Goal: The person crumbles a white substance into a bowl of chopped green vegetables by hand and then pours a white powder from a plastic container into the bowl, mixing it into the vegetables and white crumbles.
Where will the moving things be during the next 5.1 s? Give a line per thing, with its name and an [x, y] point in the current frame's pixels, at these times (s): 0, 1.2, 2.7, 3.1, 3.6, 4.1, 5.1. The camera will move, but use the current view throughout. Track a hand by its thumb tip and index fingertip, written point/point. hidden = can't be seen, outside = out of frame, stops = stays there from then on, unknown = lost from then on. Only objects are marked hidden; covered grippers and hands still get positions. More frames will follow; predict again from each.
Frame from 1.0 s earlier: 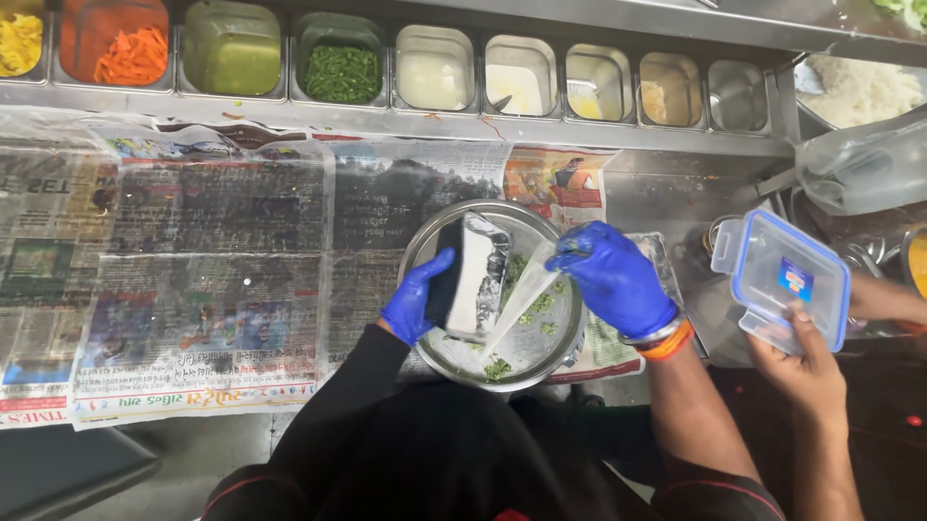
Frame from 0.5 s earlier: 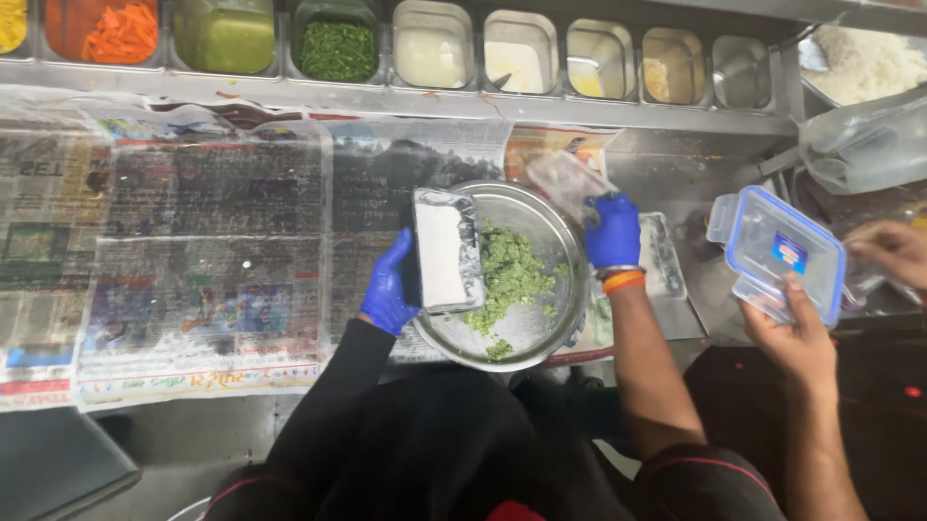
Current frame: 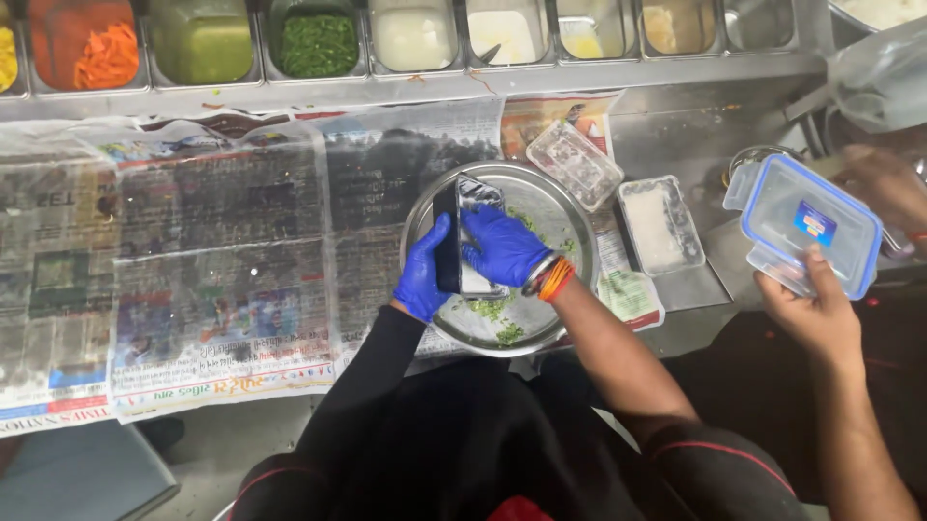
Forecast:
black plastic tub of white powder: [469, 232] [415, 226] [444, 226] [437, 211] [393, 224] [358, 228] [373, 220]
clear plastic lid: [574, 164] [574, 164] [574, 164] [574, 164] [574, 164] [562, 160] [488, 134]
left hand: [445, 217]/[468, 207] [372, 220]/[403, 201] [423, 215]/[441, 205] [404, 199]/[429, 191] [343, 216]/[379, 198] [322, 230]/[345, 206] [339, 224]/[335, 224]
right hand: [465, 249]/[461, 208] [516, 241]/[518, 222] [471, 284]/[458, 265] [521, 249]/[509, 232] [522, 249]/[518, 231] [583, 197]/[576, 185] [548, 185]/[546, 175]

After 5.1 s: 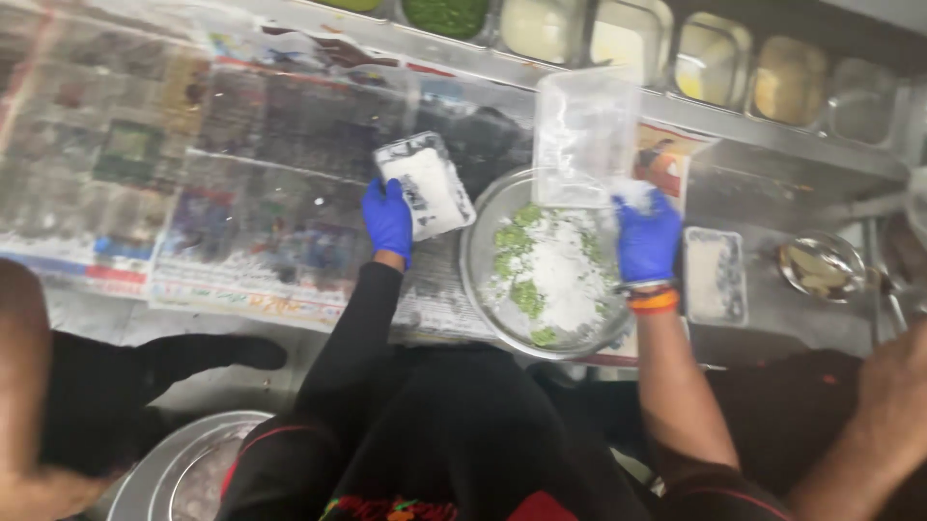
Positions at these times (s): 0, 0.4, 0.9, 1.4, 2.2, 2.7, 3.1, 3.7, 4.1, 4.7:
black plastic tub of white powder: [424, 185] [425, 193] [421, 197] [492, 168] outside hidden hidden hidden hidden hidden
clear plastic lid: [585, 137] [424, 191] [420, 196] [496, 167] outside hidden hidden hidden hidden hidden
lidded black plastic tub of off-white powder: [714, 276] [714, 276] [714, 276] [714, 276] [714, 276] [714, 276] [697, 275] [605, 229] [532, 212] [535, 194]
left hand: [391, 180]/[385, 178] [372, 164]/[363, 155] [377, 155]/[374, 152] [440, 135]/[435, 142] [528, 202]/[530, 199] [455, 226]/[462, 221] [478, 235]/[483, 232] [563, 242]/[588, 226] [534, 223]/[550, 211] [538, 204]/[546, 181]
right hand: [620, 204]/[621, 193] [469, 210]/[466, 208] [467, 219]/[464, 214] [548, 211]/[543, 196] outside outside outside [695, 280]/[697, 259] [601, 261]/[603, 257] [605, 253]/[598, 244]

